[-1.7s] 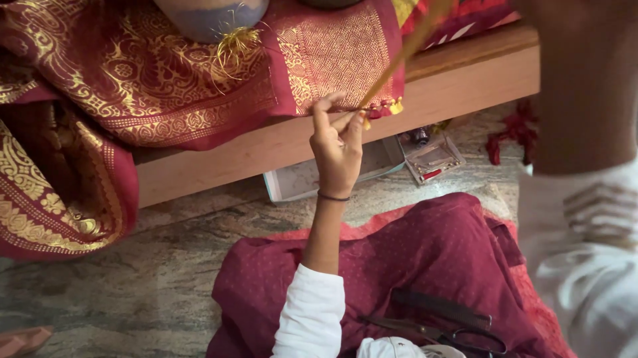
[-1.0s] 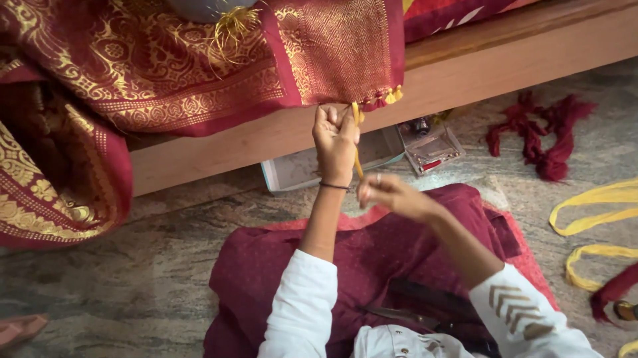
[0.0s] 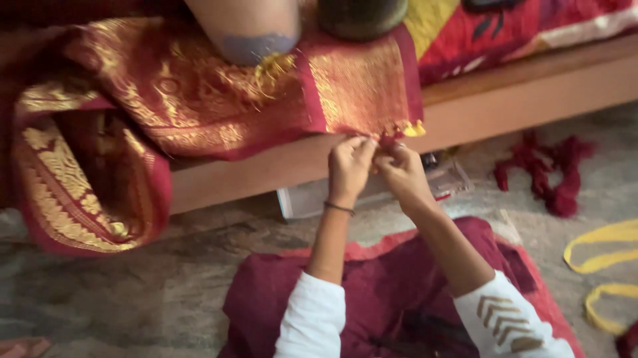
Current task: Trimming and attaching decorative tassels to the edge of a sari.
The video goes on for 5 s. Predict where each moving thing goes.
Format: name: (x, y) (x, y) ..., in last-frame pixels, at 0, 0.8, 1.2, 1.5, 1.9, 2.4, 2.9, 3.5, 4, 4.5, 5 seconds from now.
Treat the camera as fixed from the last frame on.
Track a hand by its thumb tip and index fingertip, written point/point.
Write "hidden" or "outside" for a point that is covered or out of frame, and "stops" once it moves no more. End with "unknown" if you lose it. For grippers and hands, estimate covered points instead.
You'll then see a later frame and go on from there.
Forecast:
yellow tassel thread bundle: hidden (367, 141) (362, 163) (377, 165) (362, 168) (373, 161) (368, 159) (363, 170) (378, 168) (373, 156) (372, 170)
dark comb: (433, 324) (433, 324) (433, 324) (435, 241) (437, 139) (417, 159) (427, 156) (440, 166) (434, 210) (418, 322) (418, 322)
left hand: (374, 142)/(378, 144) (366, 131)/(373, 135) (364, 131)/(367, 141) (367, 130)/(373, 136) (365, 129)/(371, 134) (365, 129)/(369, 132) (369, 130)/(372, 124) (369, 133)/(374, 130) (371, 137)/(380, 145) (375, 151)/(383, 150) (359, 149)/(362, 142)
right hand: (374, 155)/(370, 151) (368, 142)/(360, 146) (418, 306)/(412, 295) (422, 256)/(416, 254) (407, 144)/(392, 134) (409, 161)/(399, 151) (399, 138)/(399, 144) (402, 146)/(403, 152) (404, 194)/(401, 189) (396, 195)/(392, 189) (373, 152)/(364, 158)

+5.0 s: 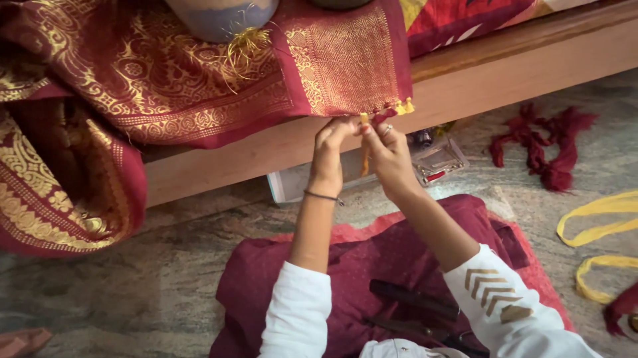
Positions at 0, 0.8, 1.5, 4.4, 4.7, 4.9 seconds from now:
yellow tassel thread bundle: (365, 147) (360, 144) (365, 148) (363, 131) (358, 138) (358, 145)
left hand: (350, 125)/(353, 118) (361, 132)/(360, 127) (353, 129)/(357, 117) (360, 111)/(364, 108) (352, 112)/(355, 109) (353, 116)/(354, 111)
right hand: (365, 127)/(356, 134) (373, 123)/(368, 120) (367, 119)/(362, 132) unknown

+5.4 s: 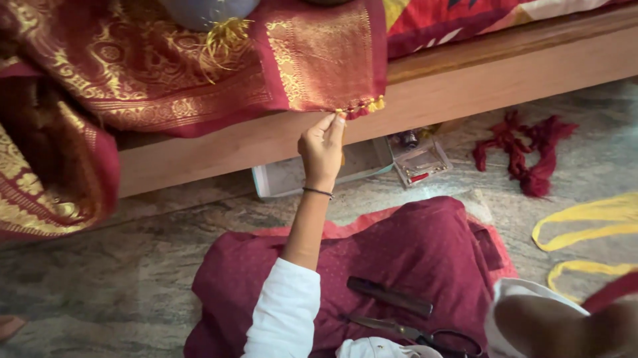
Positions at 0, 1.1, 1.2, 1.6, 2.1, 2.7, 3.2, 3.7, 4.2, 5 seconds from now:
yellow tassel thread bundle: (342, 134) (353, 150) (353, 149) (358, 146) (355, 128) (350, 138) (345, 146) (347, 126) (341, 144) (344, 145)
thin gold thread: hidden (362, 113) (362, 113) (364, 114) (360, 117) (350, 119) (343, 120) (352, 118) stops
left hand: (341, 117)/(341, 115) (356, 121)/(360, 125) (355, 120)/(363, 125) (355, 121)/(361, 125) (355, 127)/(357, 126) (349, 132)/(350, 130) (342, 127)/(350, 126) (347, 126)/(347, 124) (349, 125)/(345, 124) (339, 125)/(345, 124)
right hand: (612, 248)/(596, 230) (369, 120)/(363, 113) (371, 118)/(366, 113) (368, 121)/(369, 114) (381, 108)/(377, 108) (324, 121)/(328, 120) (353, 135)/(348, 122) (381, 122)/(363, 115) (322, 115)/(324, 112) (380, 125)/(363, 115)

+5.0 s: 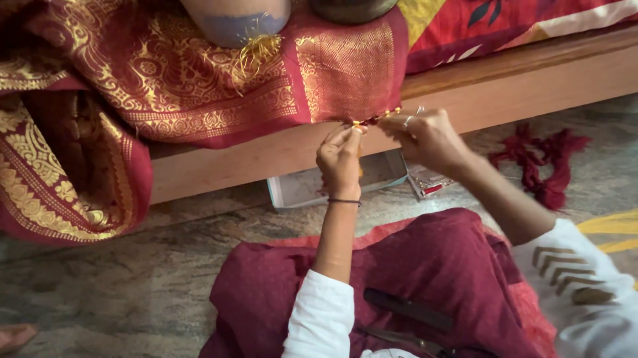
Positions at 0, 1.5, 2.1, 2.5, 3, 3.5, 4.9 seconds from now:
yellow tassel thread bundle: (359, 149) (353, 126) (354, 159) (362, 128) (353, 155) (363, 149) (373, 154)
thin gold thread: (365, 122) (357, 120) (357, 123) (365, 102) (357, 120) (360, 121) (374, 118)
left hand: (355, 129)/(360, 128) (353, 125)/(354, 128) (352, 129)/(351, 132) (365, 135)/(354, 136) (349, 120)/(348, 118) (357, 126)/(354, 125) (371, 122)/(368, 116)
right hand: (397, 128)/(381, 119) (374, 124)/(365, 120) (364, 134)/(358, 131) (369, 119)/(364, 124) (372, 126)/(375, 123) (369, 126)/(369, 121) (385, 115)/(387, 113)

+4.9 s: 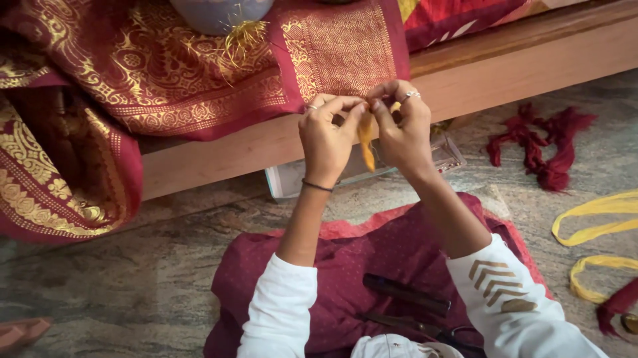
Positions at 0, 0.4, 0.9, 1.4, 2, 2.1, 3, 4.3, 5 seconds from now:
yellow tassel thread bundle: (366, 139) (360, 139) (370, 147) (356, 136) (372, 130) (370, 131) (353, 119) (360, 131) (357, 134)
black-handled scissors: (429, 330) (429, 330) (429, 330) (429, 330) (429, 330) (429, 330) (429, 330) (429, 187) (425, 176)
thin gold thread: (366, 102) (364, 102) (362, 103) (360, 103) (366, 99) (362, 98) (329, 88) (351, 108) (349, 110)
left hand: (362, 106)/(359, 101) (356, 100)/(349, 100) (358, 97)/(353, 96) (353, 100)/(352, 99) (347, 87)/(355, 90) (355, 89)/(375, 96) (358, 111)/(343, 80) (338, 113)/(341, 114) (341, 117)/(342, 118)
right hand: (377, 99)/(379, 97) (364, 98)/(360, 91) (367, 99)/(362, 89) (365, 110)/(365, 104) (396, 90)/(396, 86) (392, 88)/(391, 84) (424, 297)/(429, 289) (445, 210)/(456, 231) (436, 201)/(454, 222)

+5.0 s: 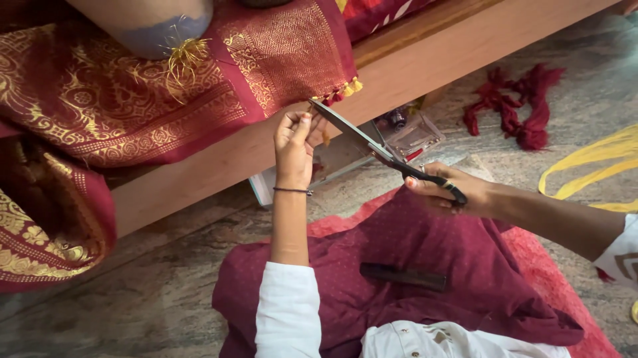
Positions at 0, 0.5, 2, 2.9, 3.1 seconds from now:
black-handled scissors: (389, 158) (387, 157) (422, 101) (401, 96) (402, 95)
left hand: (305, 115)/(307, 116) (306, 116)/(307, 116) (322, 110)/(332, 109) stops
right hand: (408, 180)/(430, 197) (411, 179)/(430, 192) (467, 118)/(449, 97) (438, 131)/(452, 98) (438, 127)/(452, 99)

